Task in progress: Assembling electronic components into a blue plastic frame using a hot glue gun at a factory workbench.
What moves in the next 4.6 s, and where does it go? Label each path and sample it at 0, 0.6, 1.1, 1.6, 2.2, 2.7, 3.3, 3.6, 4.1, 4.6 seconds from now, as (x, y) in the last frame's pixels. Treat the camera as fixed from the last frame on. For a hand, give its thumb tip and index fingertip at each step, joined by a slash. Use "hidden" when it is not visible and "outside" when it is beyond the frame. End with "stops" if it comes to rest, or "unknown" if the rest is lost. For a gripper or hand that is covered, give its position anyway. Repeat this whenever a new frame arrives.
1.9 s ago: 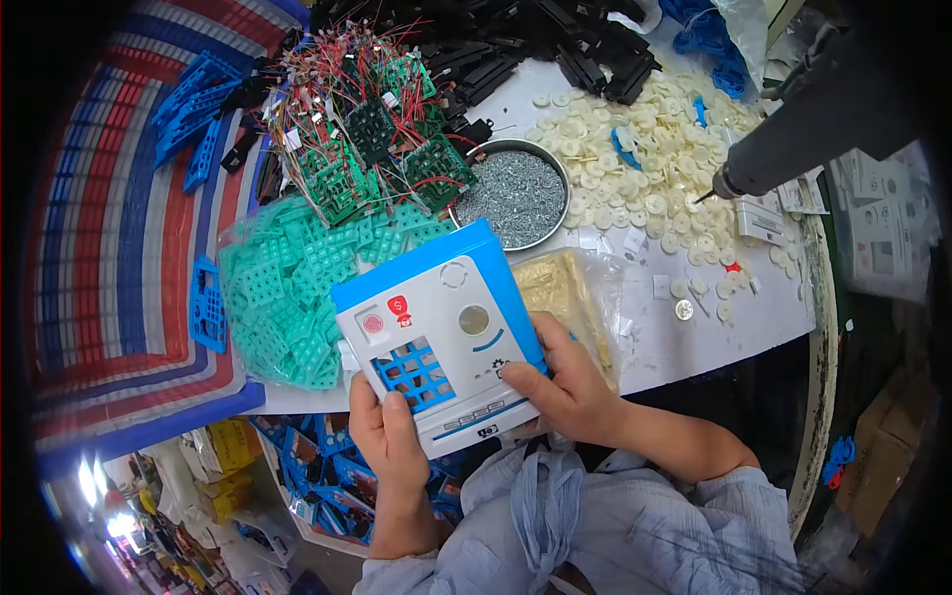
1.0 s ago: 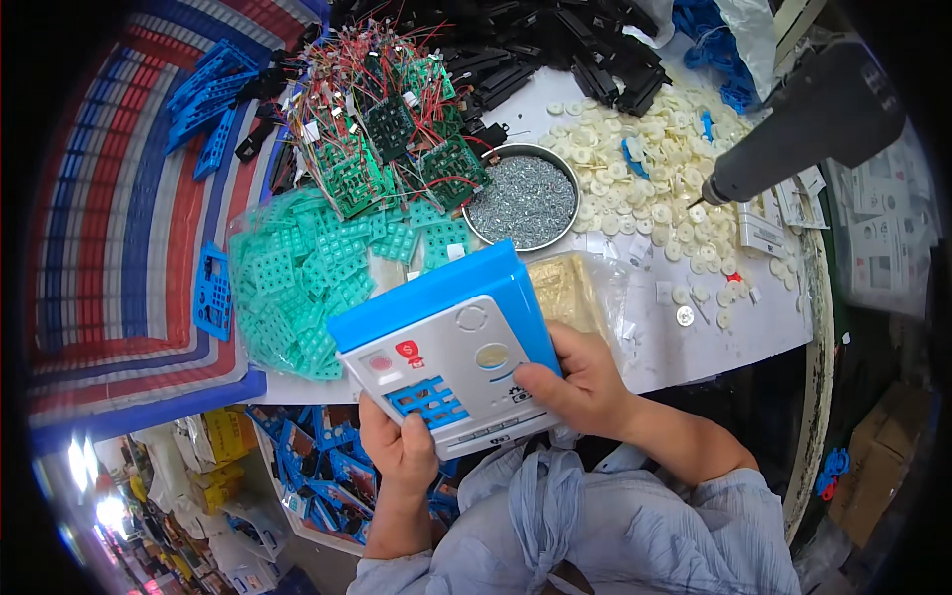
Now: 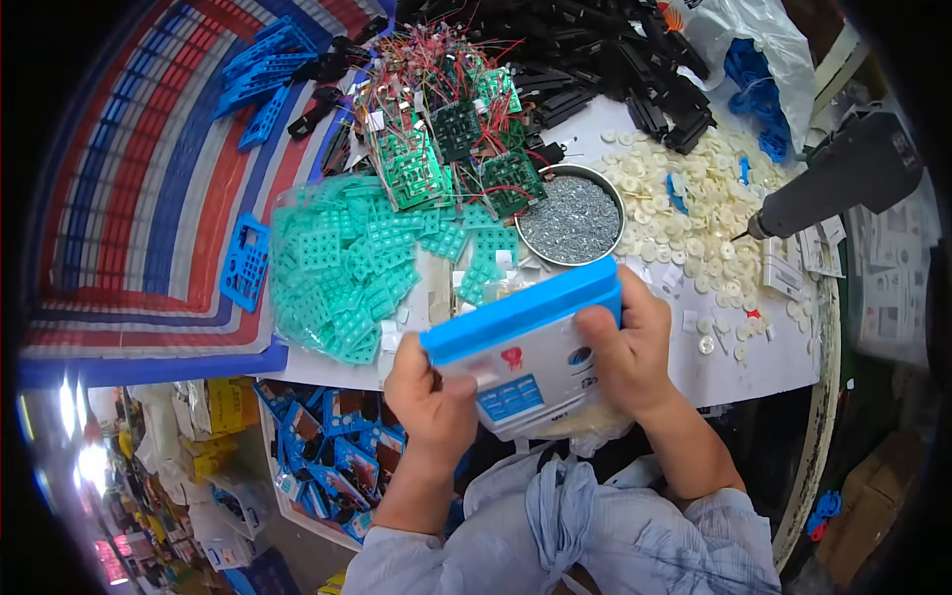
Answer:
blue plastic frame with white front panel: (528, 354) (558, 297) (552, 398) (582, 422) (562, 354) stops
small white plastic disc: hidden hidden hidden hidden hidden hidden hidden hidden (587, 395) (588, 364)
left hand: (458, 363)/(460, 350) (476, 319)/(478, 343) (477, 342)/(500, 328) (527, 438)/(539, 423) (518, 377)/(489, 320) (557, 397)/(574, 366) (564, 395)/(580, 364) (581, 383)/(590, 353) (577, 407)/(566, 412) (561, 397)/(579, 374)
right hand: (567, 312)/(570, 287) (606, 274)/(616, 244) (629, 420)/(633, 377) (621, 416)/(618, 375) (598, 368)/(605, 298) (601, 365)/(606, 300) (663, 271)/(661, 257) (655, 258)/(658, 250) (598, 411)/(606, 393) (594, 371)/(614, 374)

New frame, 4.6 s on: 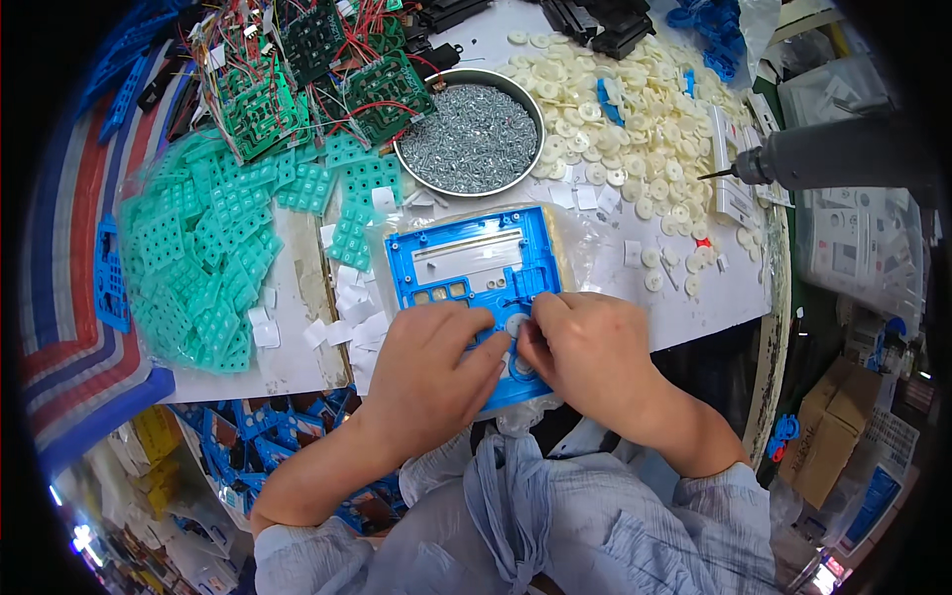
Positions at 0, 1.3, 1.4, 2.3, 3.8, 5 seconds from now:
dark gray electric screwdriver: (845, 153) (845, 153) (845, 153) (845, 153) (804, 161) (752, 434)
left hand: (487, 368)/(506, 340) (482, 377)/(514, 338) (482, 373)/(514, 337) (476, 370)/(508, 338) (474, 155)/(471, 137) (540, 401)/(533, 373)
right hand: (524, 330)/(549, 331) (654, 286)/(672, 271) (657, 284)/(674, 269) (788, 231)/(794, 224) (891, 154)/(823, 46) (683, 526)/(684, 467)

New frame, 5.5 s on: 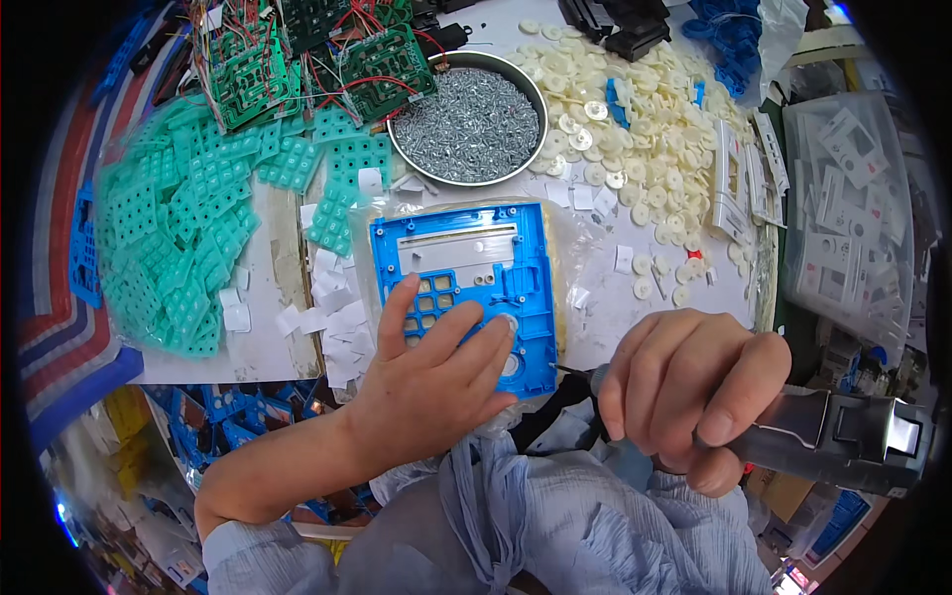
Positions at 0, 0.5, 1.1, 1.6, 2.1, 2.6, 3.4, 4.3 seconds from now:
dark gray electric screwdriver: (781, 427) (726, 404) (668, 458) (837, 209) (839, 191) stops
green rubber keypad: hidden hidden hidden hidden hidden (156, 174) (407, 337) (424, 309)
left hand: (505, 404)/(498, 342) (498, 401)/(502, 347) (501, 386)/(501, 353) (237, 203)/(210, 184) (219, 189)/(197, 168) (206, 161)/(190, 144) (378, 382)/(391, 360) (397, 377)/(413, 357)
right hand: (696, 508)/(714, 430) (564, 421)/(584, 354) (504, 405)/(523, 378) (805, 186)/(801, 126) (865, 275)/(907, 258) (567, 328)/(568, 286) (418, 326)/(390, 289) (478, 434)/(437, 333)

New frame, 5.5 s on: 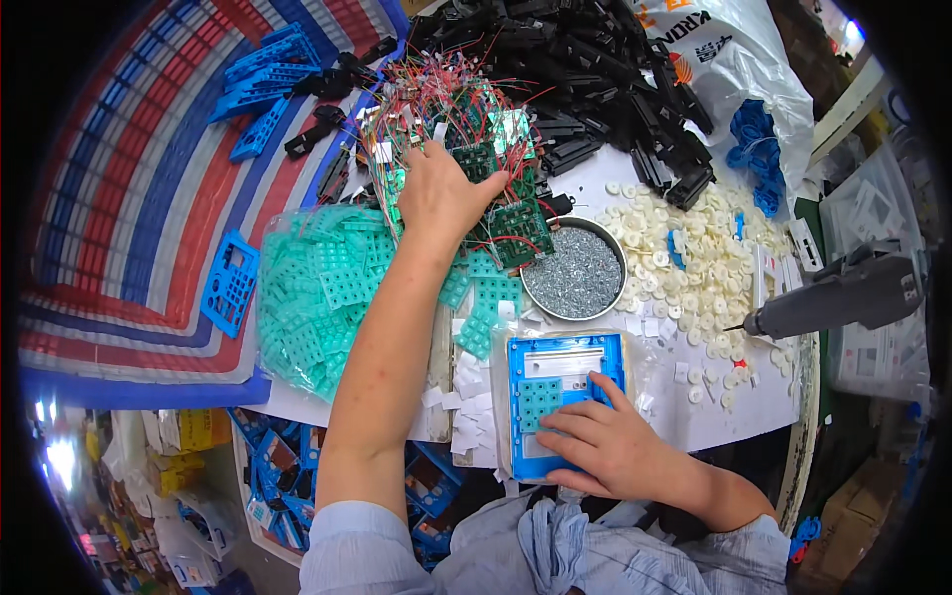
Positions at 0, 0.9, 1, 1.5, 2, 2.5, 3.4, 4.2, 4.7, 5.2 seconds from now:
brown and green circuit board with wires: (470, 164) (565, 50) (527, 65) (529, 381) (434, 391) (448, 390) (568, 534) (559, 401) (596, 438) (566, 408)
left hand: (497, 178)/(434, 153) (535, 80)/(530, 74) (489, 70)/(490, 70) (508, 384)/(528, 369) (402, 387)/(439, 371) (416, 392)/(452, 370) (554, 542)/(556, 530) (535, 496)/(546, 458) (516, 500)/(525, 476) (509, 459)/(522, 434)
right hand: (552, 478)/(548, 441) (548, 451)/(542, 431) (570, 422)/(566, 399) (578, 363)/(560, 335) (524, 429)/(491, 375) (500, 424)/(487, 403) (650, 529)/(657, 458) (563, 397)/(557, 364) (602, 433)/(588, 415) (576, 403)/(564, 375)

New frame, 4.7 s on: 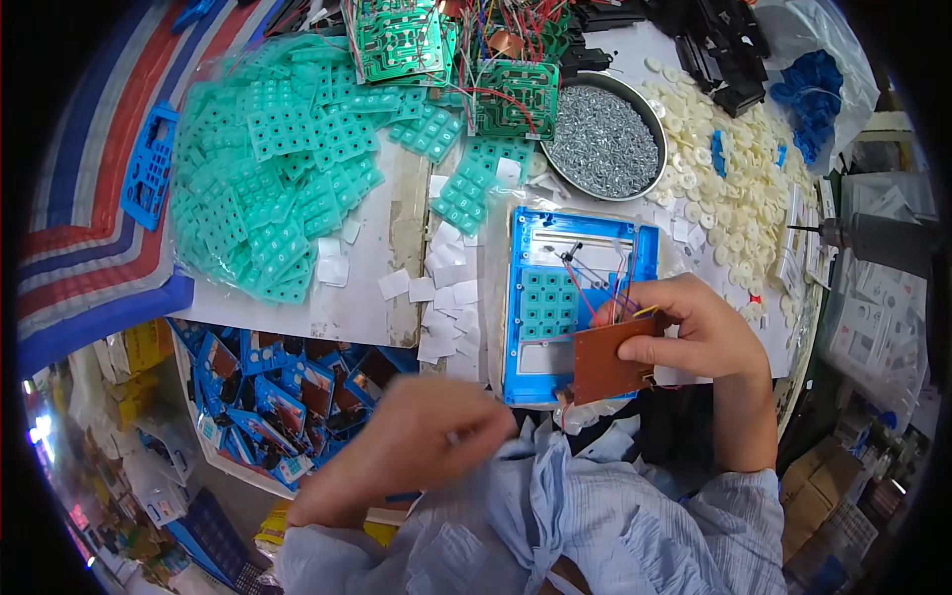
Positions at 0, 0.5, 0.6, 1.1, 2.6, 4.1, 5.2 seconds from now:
brown and green circuit board with wires: (614, 360) (578, 315) (574, 313) (569, 308) (548, 301) stops
left hand: (503, 432)/(517, 401) (492, 374)/(514, 344) (490, 373)/(511, 348) (487, 371)/(509, 352) (498, 375)/(522, 338) (504, 378)/(517, 333) (490, 358)/(530, 328)
right hand: (624, 356)/(604, 328) (593, 310)/(578, 270) (587, 308)/(569, 266) (577, 300)/(566, 257) (563, 378)/(565, 304) (541, 415)/(550, 331) (590, 392)/(589, 331)

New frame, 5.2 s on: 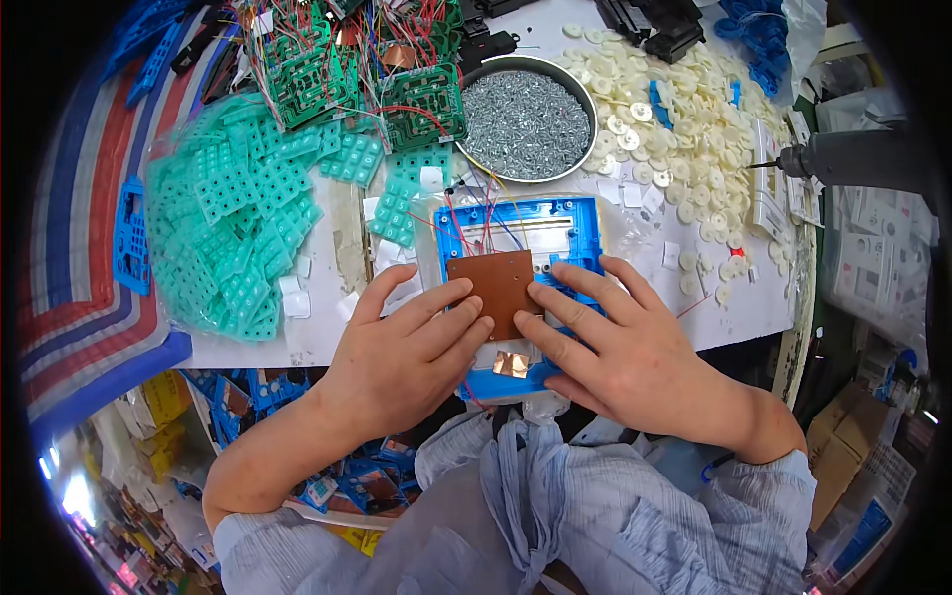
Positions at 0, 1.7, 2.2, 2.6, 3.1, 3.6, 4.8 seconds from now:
dark gray electric screwdriver: (863, 158) (863, 158) (879, 172) (753, 385) (733, 361) (723, 395) (727, 305)
left hand: (454, 360)/(485, 326) (500, 291)/(509, 283) (499, 352)/(506, 335) (489, 357)/(496, 349) (486, 358)/(494, 348) (482, 344)/(496, 324) (491, 350)/(494, 343)

